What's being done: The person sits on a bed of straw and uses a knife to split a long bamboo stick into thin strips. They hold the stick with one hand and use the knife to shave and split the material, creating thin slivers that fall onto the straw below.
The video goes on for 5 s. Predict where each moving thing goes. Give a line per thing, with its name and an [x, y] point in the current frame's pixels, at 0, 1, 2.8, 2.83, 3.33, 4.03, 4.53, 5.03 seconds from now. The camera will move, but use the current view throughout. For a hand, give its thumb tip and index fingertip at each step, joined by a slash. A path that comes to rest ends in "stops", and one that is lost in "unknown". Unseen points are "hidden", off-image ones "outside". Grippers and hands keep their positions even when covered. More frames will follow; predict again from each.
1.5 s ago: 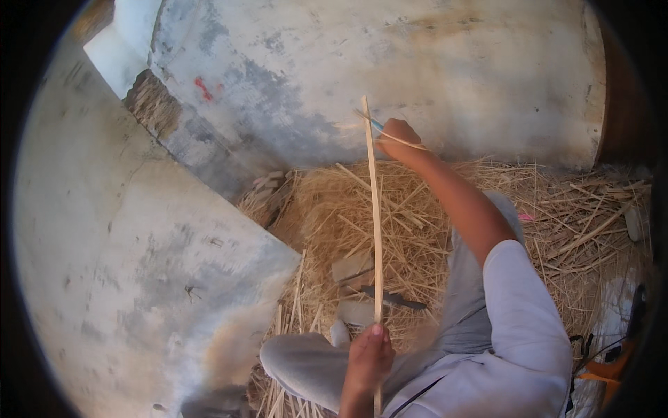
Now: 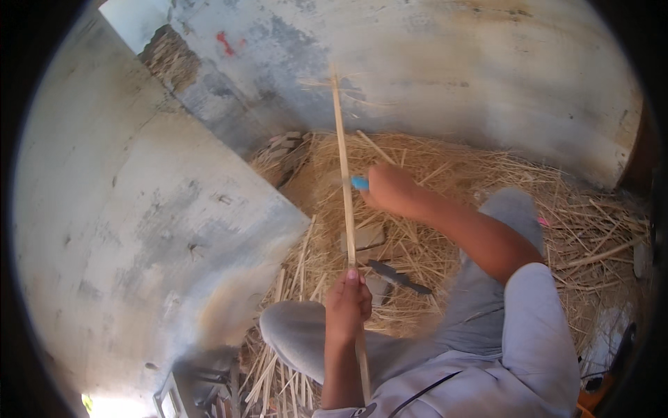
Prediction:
long bamboo strip: [351, 246] [321, 237] [345, 279] [345, 279] [376, 268] [366, 271] [383, 258] [280, 186]
blue utility knife: [363, 184] [338, 230] [358, 259] [357, 258] [406, 155] [383, 215] [421, 94] [390, 103]
left hand: [353, 270]/[363, 282] [320, 263]/[334, 275] [351, 288]/[351, 299] [351, 287]/[351, 299] [380, 298]/[379, 307] [374, 295]/[373, 310] [377, 300]/[376, 312] [283, 209]/[299, 221]
right hand: [372, 191]/[381, 191] [348, 225]/[349, 225] [367, 255]/[369, 254] [368, 255]/[368, 253] [413, 170]/[418, 172] [403, 213]/[402, 212] [420, 115]/[422, 116] [373, 112]/[385, 127]

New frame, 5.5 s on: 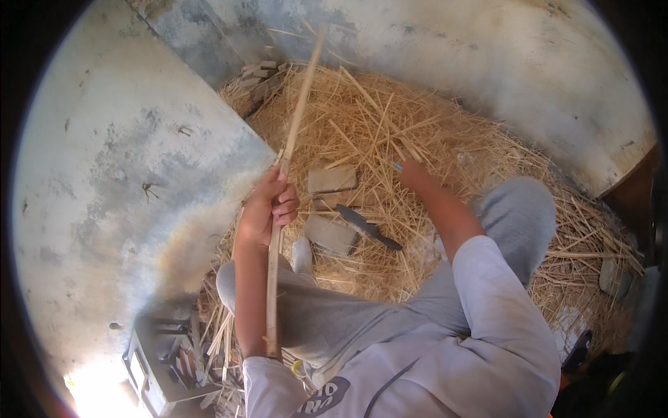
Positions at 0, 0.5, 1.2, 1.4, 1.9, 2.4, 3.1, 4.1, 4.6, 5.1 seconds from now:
long bamboo strip: [284, 169] [245, 189] [232, 172] [225, 169] [242, 166] [221, 185] [229, 180] [217, 199] [208, 207] [211, 191]
blue utility knife: [402, 170] [410, 196] stops
large black knife: [368, 228] [363, 226] [375, 210] [361, 199] [357, 229] [345, 209] [356, 216] [349, 223] [344, 218] [360, 224]
left hand: [283, 176]/[290, 158] [270, 175]/[276, 182] [214, 168]/[255, 171] [226, 160]/[257, 170] [251, 159]/[262, 172] [235, 163]/[242, 182] [245, 159]/[244, 182] [227, 181]/[232, 203] [219, 189]/[224, 209] [226, 176]/[227, 196]
right hand: [403, 170]/[407, 170] [386, 247]/[386, 240] [383, 225]/[387, 223] [362, 203]/[367, 198] [365, 241]/[369, 241] [356, 230]/[361, 229] [361, 233]/[366, 235] [355, 233]/[362, 236] [355, 232]/[360, 241] [362, 232]/[370, 236]

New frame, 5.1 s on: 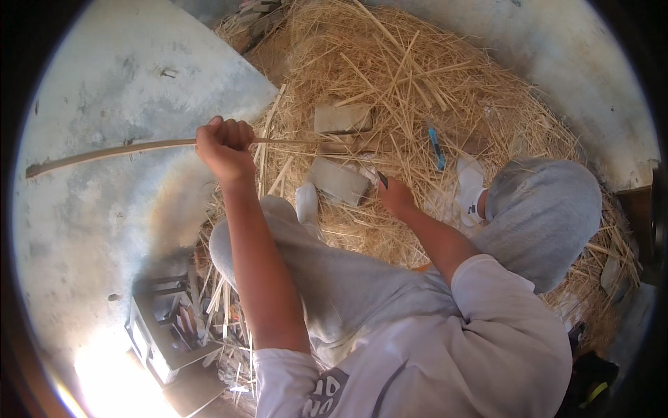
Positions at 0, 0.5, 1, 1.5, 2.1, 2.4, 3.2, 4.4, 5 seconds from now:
long bamboo strip: [195, 142] [199, 152] [205, 143] [198, 161] [202, 160] [199, 163] [219, 142] [247, 158] [250, 145]
large black knife: [380, 176] [380, 178] [361, 159] [356, 166] [369, 169] [373, 148] [402, 154] [377, 150] [386, 166]
left hand: [214, 121]/[216, 146] [216, 130]/[221, 147] [225, 100]/[230, 134] [208, 127]/[213, 142] [200, 130]/[214, 148] [190, 140]/[216, 154] [203, 121]/[238, 124] [201, 161]/[245, 155] [202, 150]/[245, 146]
right hand: [376, 181]/[384, 185] [380, 186]/[385, 194] [359, 168]/[366, 173] [357, 175]/[362, 177] [375, 178]/[381, 182] [369, 158]/[372, 163] [396, 161]/[399, 175] [385, 171]/[390, 171] [386, 173]/[391, 177]

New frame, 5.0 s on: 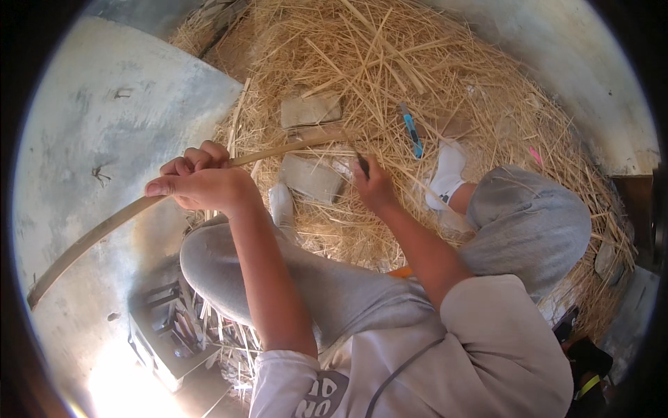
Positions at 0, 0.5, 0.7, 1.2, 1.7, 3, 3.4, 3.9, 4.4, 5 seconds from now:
long bamboo strip: [190, 178] [187, 183] [187, 185] [180, 186] [182, 184] [169, 178] [161, 172] [164, 172] [172, 165] [162, 176]
large black knife: [359, 159] [358, 146] [363, 151] [352, 139] [363, 144] [374, 143] [373, 144] [381, 164] [382, 168] [372, 136]
left hand: [141, 198]/[188, 178] [142, 197]/[188, 181] [141, 199]/[187, 184] [143, 191]/[190, 182] [146, 186]/[192, 180] [143, 179]/[190, 168] [143, 170]/[193, 162] [143, 171]/[193, 165] [160, 158]/[206, 154] [135, 176]/[184, 168]
right hand: [358, 167]/[365, 171] [360, 165]/[365, 171] [360, 158]/[367, 163] [353, 156]/[363, 160] [360, 156]/[368, 159] [368, 149]/[374, 161] [376, 161]/[379, 176] [377, 174]/[382, 186] [378, 181]/[385, 195] [369, 148]/[375, 170]

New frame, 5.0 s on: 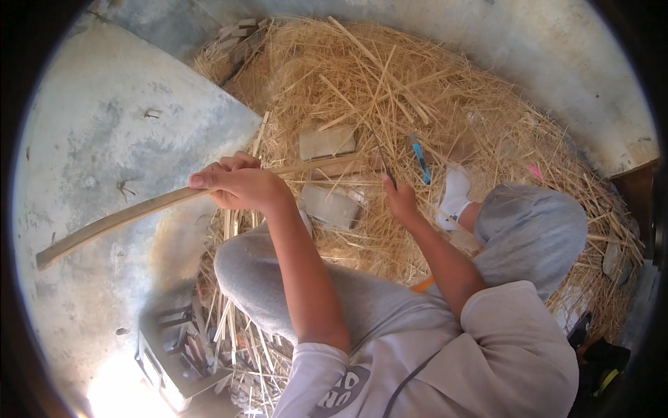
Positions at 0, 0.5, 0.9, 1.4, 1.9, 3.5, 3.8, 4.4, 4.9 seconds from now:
long bamboo strip: [209, 185] [210, 187] [214, 187] [212, 208] [222, 236] [212, 271] [211, 257] [211, 191] [209, 182]
blue utility knife: [420, 160] [420, 160] [420, 160] [420, 160] [420, 160] [424, 156] [421, 154] [394, 128] [402, 154]
large black knife: [385, 166] [385, 180] [394, 197] [375, 191] [383, 181] [371, 190] stops
left hand: [183, 181]/[228, 181] [186, 182]/[225, 184] [184, 188]/[226, 188] [141, 260]/[173, 234] [133, 347]/[151, 321] [134, 258]/[156, 255] [137, 244]/[160, 235] [200, 201]/[232, 184] [214, 189]/[236, 167]
right hand: [384, 175]/[390, 195] [390, 198]/[394, 214] [390, 210]/[399, 223] [367, 197]/[376, 212] [378, 184]/[384, 200] [422, 159]/[429, 166] [419, 159]/[427, 163] [388, 131]/[396, 133] [365, 198]/[370, 189]

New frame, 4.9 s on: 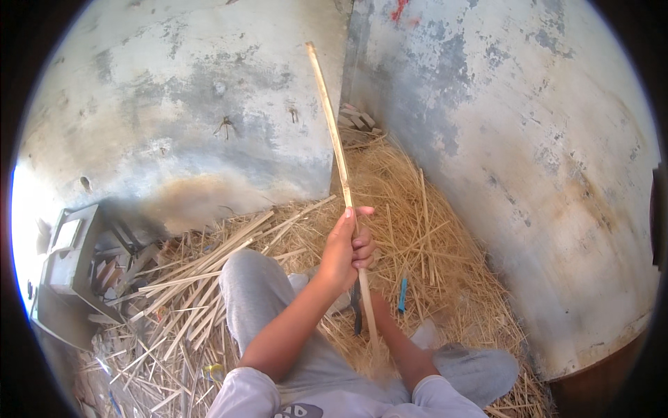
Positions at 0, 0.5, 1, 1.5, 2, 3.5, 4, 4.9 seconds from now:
long bamboo strip: [349, 204] [341, 191] [360, 194] [348, 137] [332, 127] [312, 185] [294, 187] [297, 196]
large black knife: [356, 308] [359, 294] [350, 308] [365, 296] [373, 309] [363, 283] [349, 289] [318, 282]
left hand: [349, 210]/[369, 213] [341, 198]/[363, 204] [362, 202]/[378, 210] [362, 128]/[351, 106] [350, 128]/[360, 156] [334, 224]/[332, 228] [303, 154]/[294, 184] [327, 183]/[300, 203]
right hand: [361, 303]/[368, 301] [368, 308]/[377, 299] [358, 314]/[365, 305] [371, 311]/[376, 316] [386, 319]/[391, 326] [369, 297]/[368, 305] [350, 305]/[350, 308] [333, 299]/[333, 306]

